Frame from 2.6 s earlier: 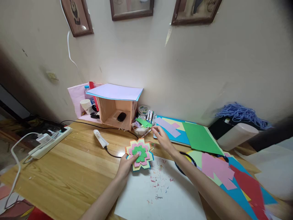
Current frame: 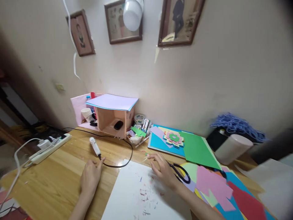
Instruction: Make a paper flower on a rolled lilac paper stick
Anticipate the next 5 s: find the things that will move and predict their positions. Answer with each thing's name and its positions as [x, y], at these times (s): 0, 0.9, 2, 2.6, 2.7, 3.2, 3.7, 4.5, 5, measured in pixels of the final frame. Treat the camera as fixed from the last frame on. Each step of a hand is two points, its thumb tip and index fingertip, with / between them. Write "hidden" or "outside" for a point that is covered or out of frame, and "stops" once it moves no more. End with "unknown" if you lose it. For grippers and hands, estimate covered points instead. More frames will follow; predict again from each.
large lilac paper sheet: [113, 101] [113, 102] [112, 102] [171, 128] [189, 148] [182, 180] [176, 178] [167, 170] [162, 164]
left hand: [104, 158]/[96, 164] [91, 161]/[87, 161] [110, 184]/[113, 176] [139, 203]/[141, 202] [151, 214]/[155, 217] [169, 200]/[169, 201] [166, 204]/[165, 208] [166, 195]/[168, 196] [159, 187]/[160, 189]
right hand: [153, 163]/[149, 160] [130, 110]/[128, 112] [130, 98]/[132, 100] [283, 186]/outside outside outside outside/[190, 219] [227, 214]/[224, 208] [180, 178]/[178, 172]

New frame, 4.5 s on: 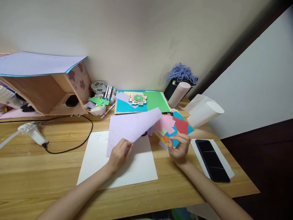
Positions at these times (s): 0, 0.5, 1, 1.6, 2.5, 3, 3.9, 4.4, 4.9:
large lilac paper sheet: [132, 128] [127, 125] [137, 132] [137, 131] [137, 130] [136, 131] stops
black scissors: [145, 133] [140, 128] [177, 133] [180, 133] stops
left hand: [130, 147]/[132, 146] [124, 144]/[125, 145] [136, 151]/[138, 151] [140, 151]/[139, 152] [139, 150]/[136, 148] [138, 150]/[138, 150] [147, 148]/[147, 149] [152, 148]/[149, 143] [154, 148]/[152, 146]
right hand: [169, 138]/[167, 136] [143, 129]/[141, 126] [182, 138]/[181, 133] [147, 151]/[146, 151] [147, 148]/[148, 149] [152, 149]/[151, 149] [158, 147]/[156, 149] [156, 147]/[159, 145] [162, 144]/[165, 144]

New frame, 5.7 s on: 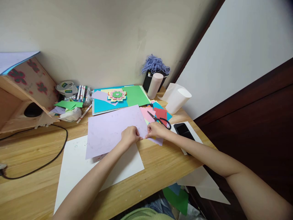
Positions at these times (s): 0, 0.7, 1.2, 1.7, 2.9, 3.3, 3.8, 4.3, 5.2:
left hand: [142, 139]/[138, 137] [140, 139]/[138, 137] [123, 141]/[125, 141] [113, 155]/[114, 155] [108, 158]/[106, 156] [100, 159]/[104, 159] [100, 155]/[100, 157] [99, 157]/[96, 159] [104, 155]/[100, 159]
right hand: [146, 138]/[150, 134] [151, 137]/[152, 133] [153, 136]/[152, 134] [124, 150]/[124, 150] [123, 148]/[125, 146] [113, 154]/[113, 156] [114, 151]/[114, 153] [112, 152]/[114, 153] [109, 154]/[113, 152]

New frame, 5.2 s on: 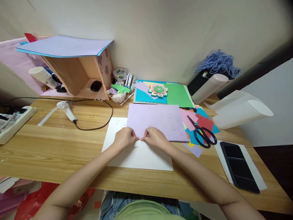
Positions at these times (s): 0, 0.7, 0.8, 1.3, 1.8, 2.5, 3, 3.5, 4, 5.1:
left hand: [138, 138]/[134, 139] [136, 139]/[132, 139] [133, 139]/[130, 140] [131, 137]/[128, 140] [131, 138]/[124, 136] [139, 140]/[135, 135] [140, 139]/[138, 136] [149, 140]/[145, 135] [148, 139]/[145, 135] [155, 140]/[159, 140]
right hand: [142, 138]/[146, 139] [141, 139]/[146, 139] [142, 139]/[146, 139] [142, 139]/[147, 139] [142, 139]/[147, 138] [141, 139]/[146, 137] [151, 140]/[155, 138] [155, 140]/[159, 138] [169, 139]/[173, 139] [188, 140]/[187, 139]

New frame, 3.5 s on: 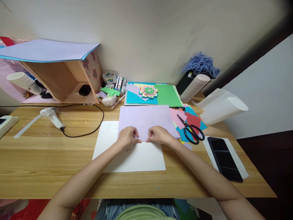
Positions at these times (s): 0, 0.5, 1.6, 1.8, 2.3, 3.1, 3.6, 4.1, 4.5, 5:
left hand: [141, 142]/[137, 138] [140, 142]/[137, 138] [147, 141]/[151, 141] [151, 140]/[154, 142] [153, 139]/[154, 142] [153, 139]/[153, 140] [155, 137]/[153, 139] [153, 140]/[153, 142] [161, 138]/[161, 141] [162, 138]/[161, 140]
right hand: [147, 141]/[151, 139] [160, 140]/[165, 139] [178, 139]/[178, 138] [174, 138]/[171, 139] [165, 142]/[163, 143] [163, 140]/[162, 140] [163, 138]/[164, 139] [170, 141]/[166, 142] [169, 139]/[167, 140] [171, 139]/[171, 140]

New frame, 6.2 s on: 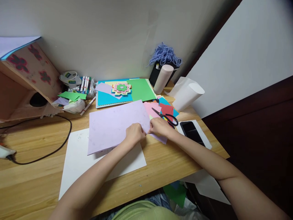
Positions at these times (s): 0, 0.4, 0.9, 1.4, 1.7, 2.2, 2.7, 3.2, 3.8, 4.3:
left hand: [144, 134]/[143, 136] [144, 134]/[141, 133] [144, 134]/[141, 133] [145, 133]/[139, 132] [135, 139]/[134, 139] [125, 145]/[127, 146] [125, 144]/[127, 145] [126, 141]/[122, 140] [124, 144]/[121, 146] [115, 148]/[117, 149]
right hand: [150, 133]/[151, 131] [150, 133]/[153, 131] [151, 132]/[157, 131] [153, 132]/[158, 129] [154, 131]/[157, 128] [138, 140]/[137, 143] [137, 138]/[136, 142] [137, 138]/[138, 137] [132, 140]/[133, 141] [124, 145]/[124, 147]

